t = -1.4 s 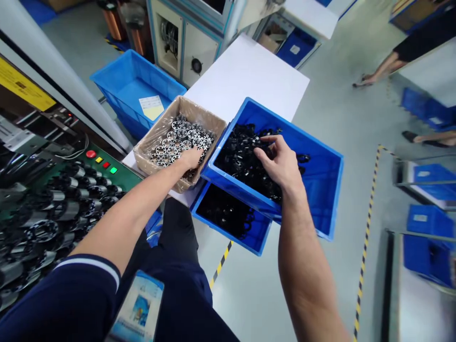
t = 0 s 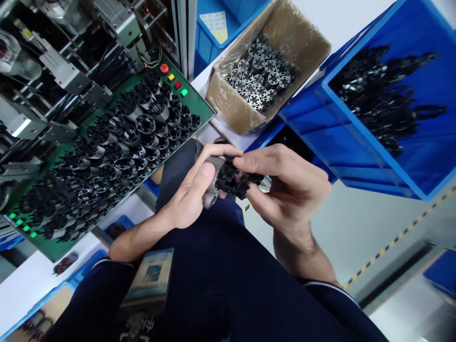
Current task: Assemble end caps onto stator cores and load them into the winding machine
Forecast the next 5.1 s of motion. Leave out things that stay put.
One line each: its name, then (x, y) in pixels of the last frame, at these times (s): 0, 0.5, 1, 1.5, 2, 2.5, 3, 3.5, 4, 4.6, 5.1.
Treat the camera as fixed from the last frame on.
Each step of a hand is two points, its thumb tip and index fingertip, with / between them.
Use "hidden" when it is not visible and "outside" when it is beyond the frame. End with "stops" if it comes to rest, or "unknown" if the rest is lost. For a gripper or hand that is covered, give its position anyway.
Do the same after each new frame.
steel stator core: (214, 169) (202, 162) (198, 160) (196, 162) (198, 168) (186, 186) (204, 187) (203, 185) (204, 178) (208, 196) (213, 187)
steel stator core: (210, 197) (209, 189) (205, 183) (201, 188) (205, 192) (206, 205) (204, 203) (202, 202) (212, 198) (215, 203) (217, 209)
black pronged end cap: (229, 177) (212, 163) (201, 158) (203, 160) (204, 165) (175, 180) (183, 179) (189, 178) (195, 176) (194, 195) (202, 185)
black pronged end cap: (254, 178) (257, 180) (233, 186) (211, 187) (213, 192) hidden hidden hidden hidden hidden hidden
black ring end cap: hidden hidden hidden hidden hidden hidden hidden hidden (282, 176) (232, 187) (226, 189)
black ring end cap: hidden hidden hidden hidden hidden hidden hidden hidden (291, 160) (251, 184) (256, 191)
left hand: (209, 163)/(234, 157) (215, 152)/(221, 152) (189, 139)/(205, 152) (182, 134)/(208, 153) (186, 149)/(211, 158) (174, 177)/(189, 175) (198, 179)/(209, 183) (204, 175)/(209, 182) (219, 178)/(212, 172) (239, 206)/(220, 183) (210, 181)/(230, 171)
right hand: (240, 176)/(230, 172) (240, 171)/(235, 163) (232, 201)/(227, 175) (212, 204)/(215, 189) (204, 204)/(210, 190) (200, 222)/(204, 195) (275, 165)/(280, 160) (272, 160)/(277, 161) (285, 162)/(282, 165) (237, 188)/(240, 172) (230, 185)/(228, 182)

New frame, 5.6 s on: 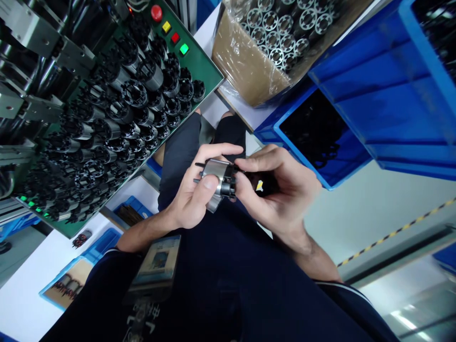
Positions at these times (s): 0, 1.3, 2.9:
steel stator core: (216, 176) (192, 147) hidden
steel stator core: (212, 201) (210, 179) hidden
black pronged end cap: (201, 172) (180, 148) hidden
black ring end cap: (230, 181) (205, 146) hidden
black ring end cap: (264, 182) (240, 168) (206, 188)
left hand: (221, 181)/(237, 156) (205, 135)/(211, 134) unknown
right hand: (230, 176)/(232, 171) (232, 191)/(230, 176) (202, 206)/(207, 172)

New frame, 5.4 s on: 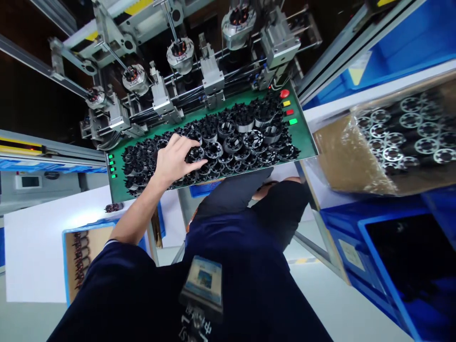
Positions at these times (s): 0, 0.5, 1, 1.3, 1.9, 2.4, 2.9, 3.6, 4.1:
steel stator core: hidden hidden hidden hidden hidden hidden (418, 160) (327, 232) (370, 251)
steel stator core: hidden hidden hidden hidden hidden hidden (393, 189) (319, 258) (349, 280)
black pronged end cap: hidden hidden hidden hidden hidden hidden hidden outside (399, 275)
black pronged end cap: hidden hidden hidden hidden hidden hidden hidden outside (417, 317)
left hand: (207, 161)/(196, 146) (208, 162)/(197, 144) (269, 162)/(254, 117) outside outside outside (423, 177)/(414, 166) (332, 212)/(328, 230) (373, 241)/(408, 252)

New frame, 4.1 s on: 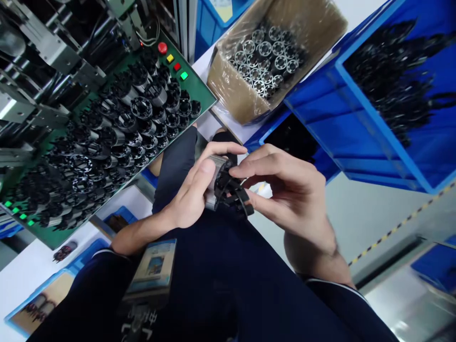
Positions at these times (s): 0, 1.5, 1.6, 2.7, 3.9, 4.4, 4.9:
steel stator core: (217, 169) hidden (213, 176) (216, 181) (196, 167) (207, 156) (211, 167)
steel stator core: (211, 199) hidden hidden (212, 203) (202, 191) (209, 183) (217, 182)
black pronged end cap: (228, 177) (213, 198) (220, 189) (226, 184) (203, 166) (215, 155) hidden
black pronged end cap: (240, 199) (230, 200) (229, 201) (236, 207) (242, 194) (220, 185) (228, 178)
left hand: (205, 161)/(241, 155) (228, 172)/(231, 185) (229, 173)/(236, 182) (209, 167)/(234, 161) (198, 148)/(211, 162) (200, 123)/(221, 149) unknown
right hand: (230, 200)/(231, 178) (228, 201)/(219, 197) (223, 197)/(215, 199) (218, 206)/(228, 173) (240, 201)/(234, 178) (218, 200)/(218, 190) (211, 201)/(227, 172)

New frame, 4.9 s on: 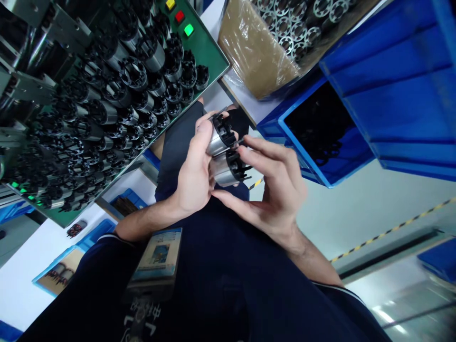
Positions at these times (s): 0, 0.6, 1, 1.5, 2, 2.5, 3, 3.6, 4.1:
steel stator core: (216, 151) (220, 165) (211, 159) (210, 160) (204, 157) (210, 159) (200, 159) (217, 157) (230, 160)
steel stator core: (223, 170) (217, 191) (209, 178) (207, 179) (202, 176) (207, 178) (198, 177) (218, 182) (228, 192)
black ring end cap: hidden hidden hidden hidden hidden hidden hidden (334, 145) (252, 165)
black ring end cap: hidden hidden hidden hidden hidden hidden hidden (348, 152) (297, 176)
right hand: (215, 192)/(238, 157) (225, 189)/(224, 174) (303, 135)/(309, 126) (299, 136)/(299, 125) (311, 141)/(316, 128) (293, 138)/(301, 129) (295, 138)/(308, 132) (319, 135)/(319, 127) (260, 175)/(265, 163)

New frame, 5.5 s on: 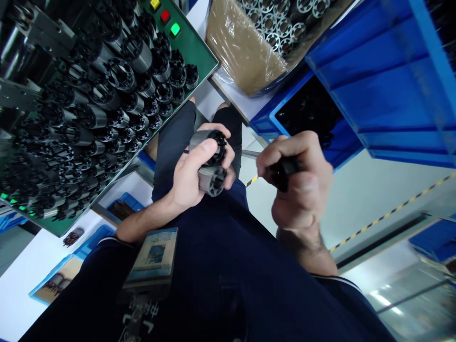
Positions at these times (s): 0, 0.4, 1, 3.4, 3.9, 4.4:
steel stator core: (203, 146) (184, 131) (188, 136) (46, 158) (26, 161) hidden
steel stator core: (211, 180) (205, 164) (198, 170) (39, 142) (39, 142) hidden
black ring end cap: (217, 146) (200, 131) (202, 136) (42, 155) (21, 158) hidden
black ring end cap: (282, 172) (259, 171) (214, 170) (36, 139) (36, 139) hidden
left hand: (229, 128)/(226, 138) (200, 112)/(208, 121) (164, 116)/(208, 121) (60, 160)/(43, 146) (25, 165)/(7, 145) unknown

